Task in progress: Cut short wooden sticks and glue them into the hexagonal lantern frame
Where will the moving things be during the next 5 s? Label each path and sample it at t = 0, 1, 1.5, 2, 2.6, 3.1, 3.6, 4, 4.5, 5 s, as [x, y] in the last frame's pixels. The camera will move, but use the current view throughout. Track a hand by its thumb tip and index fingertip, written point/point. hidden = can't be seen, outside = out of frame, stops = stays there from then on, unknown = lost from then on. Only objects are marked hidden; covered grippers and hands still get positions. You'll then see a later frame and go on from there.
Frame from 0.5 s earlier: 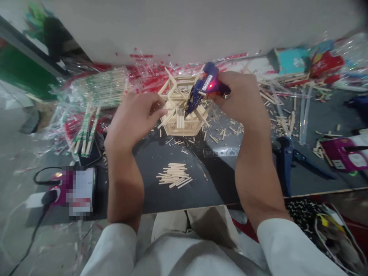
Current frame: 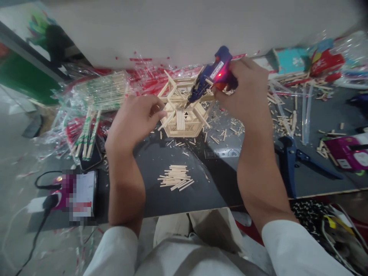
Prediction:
blue hot glue gun: [213, 75] [210, 77] [223, 68] [254, 95] [236, 121] [238, 119] [239, 122] [243, 122] stops
short wooden stick: hidden hidden hidden hidden hidden [171, 158] [171, 157] [183, 148] [186, 146] [185, 128]
left hand: [164, 113]/[163, 112] [158, 114]/[159, 112] [124, 122]/[131, 120] [174, 167]/[176, 165] [167, 165]/[176, 167] [167, 161]/[170, 161] [170, 159]/[174, 163] [186, 154]/[183, 159] [188, 151]/[184, 158] [182, 142]/[179, 141]
right hand: [216, 93]/[219, 81] [218, 90]/[215, 79] [220, 88]/[225, 77] [244, 112]/[255, 112] [235, 131]/[242, 128] [239, 128]/[247, 117] [243, 127]/[247, 119] [216, 146]/[215, 137] [185, 162]/[182, 142] [186, 137]/[181, 120]

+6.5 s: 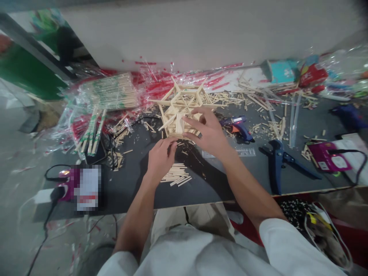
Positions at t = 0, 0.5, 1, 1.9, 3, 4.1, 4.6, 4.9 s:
blue hot glue gun: [238, 125] [238, 125] [238, 125] [238, 125] [238, 125] [241, 122] [228, 145] [221, 151]
long translucent glue stick: hidden hidden hidden hidden hidden [231, 14] [240, 65] [228, 71]
hexagonal wooden lantern frame: [182, 111] [182, 111] [185, 110] [194, 109] stops
left hand: [174, 143]/[177, 141] [172, 143]/[175, 142] [162, 134]/[157, 133] [134, 102]/[136, 97] [162, 88]/[154, 79] [243, 90]/[222, 93] [238, 115]/[235, 113] [231, 120]/[227, 118]
right hand: [185, 131]/[180, 121] [183, 132]/[180, 121] [180, 132]/[182, 118] [225, 114]/[219, 111] [230, 109]/[225, 107] [235, 125]/[236, 119] [226, 152]/[219, 138] [219, 158]/[211, 144]

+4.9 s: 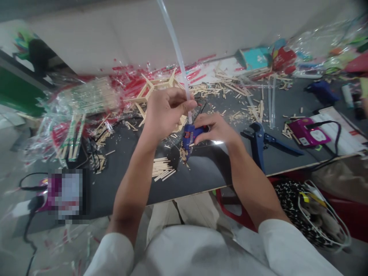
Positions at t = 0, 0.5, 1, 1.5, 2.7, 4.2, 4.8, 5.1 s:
blue hot glue gun: [190, 136] [188, 136] [186, 138] [187, 138] [209, 100] [212, 86] [179, 74] [173, 82]
long translucent glue stick: [179, 55] [189, 56] [190, 61] [193, 63] hidden [253, 49] [205, 24] [194, 33]
left hand: [197, 104]/[192, 102] [195, 109]/[192, 110] [192, 114]/[189, 116] [195, 122]/[185, 119] [126, 112]/[129, 120] [166, 145]/[161, 142] stops
right hand: [194, 145]/[189, 133] [194, 147]/[189, 135] [193, 149]/[188, 136] [195, 147]/[189, 134] [215, 107]/[210, 104] [204, 102]/[214, 93] [186, 91]/[190, 77] [188, 95]/[188, 86]

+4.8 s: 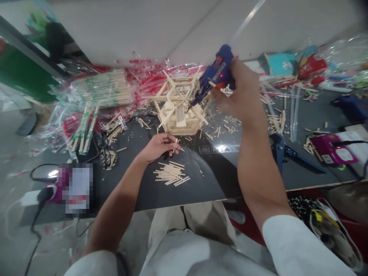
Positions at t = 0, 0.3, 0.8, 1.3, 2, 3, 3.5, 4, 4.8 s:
blue hot glue gun: [215, 74] [207, 83] [205, 84] [205, 84] [213, 71] [214, 71] [254, 69] [225, 121] [231, 123]
long translucent glue stick: [248, 20] [233, 29] [226, 35] [225, 37] [241, 28] [241, 30] [246, 74] [249, 103] [246, 103]
left hand: [180, 147]/[174, 143] [180, 146]/[175, 142] [181, 146]/[177, 143] [181, 147]/[178, 143] [181, 146]/[178, 144] [182, 147]/[178, 146] [180, 148]/[174, 146] [180, 149]/[175, 146] [181, 153]/[164, 146]
right hand: [209, 93]/[217, 78] [211, 97]/[213, 87] [211, 98]/[213, 89] [208, 97]/[212, 89] [216, 88]/[221, 79] [214, 85]/[219, 77] [237, 94]/[252, 85] [227, 129]/[232, 124] [177, 156]/[174, 153]

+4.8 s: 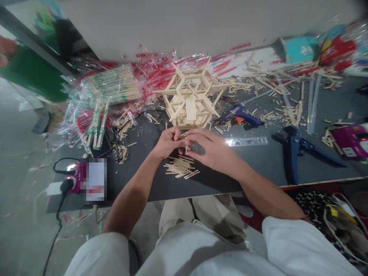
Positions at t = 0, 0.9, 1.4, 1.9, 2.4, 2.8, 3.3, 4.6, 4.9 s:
short wooden stick: [187, 145] [197, 110] stops
left hand: [192, 147]/[174, 140] [190, 132]/[181, 136] [188, 130]/[183, 136] [188, 131]/[184, 137] [189, 131]/[183, 137] [187, 130]/[182, 136] [185, 130]/[178, 136] [188, 153]/[186, 159] [186, 143]/[196, 146]
right hand: [188, 149]/[185, 146] [198, 119]/[194, 102] [196, 121]/[191, 99] [194, 122]/[192, 109] [194, 122]/[190, 107] [198, 117]/[190, 100] [247, 94]/[245, 94] [249, 103]/[243, 97] [239, 106]/[250, 97]

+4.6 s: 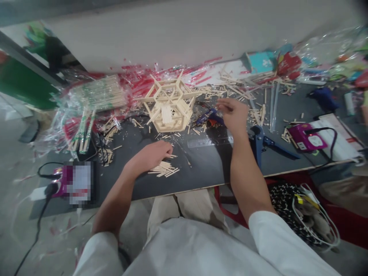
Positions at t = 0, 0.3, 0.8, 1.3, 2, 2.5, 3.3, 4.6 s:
blue hot glue gun: [210, 117] [210, 117] [207, 114] [206, 75] [167, 88] [170, 90] [170, 90] [173, 80]
long translucent glue stick: [241, 94] [241, 94] [238, 97] [227, 79] [203, 42] [199, 45] [199, 46] [202, 41]
left hand: [168, 153]/[166, 158] [161, 144]/[170, 146] [142, 112]/[146, 113] [144, 110]/[146, 110] [147, 111]/[152, 107] [148, 113]/[152, 116] stops
right hand: [220, 108]/[215, 103] [212, 111]/[222, 103] [209, 125]/[216, 120] [216, 95]/[220, 86] [200, 95]/[197, 89] [197, 95]/[196, 90] [195, 97]/[196, 92] [198, 86]/[193, 80]

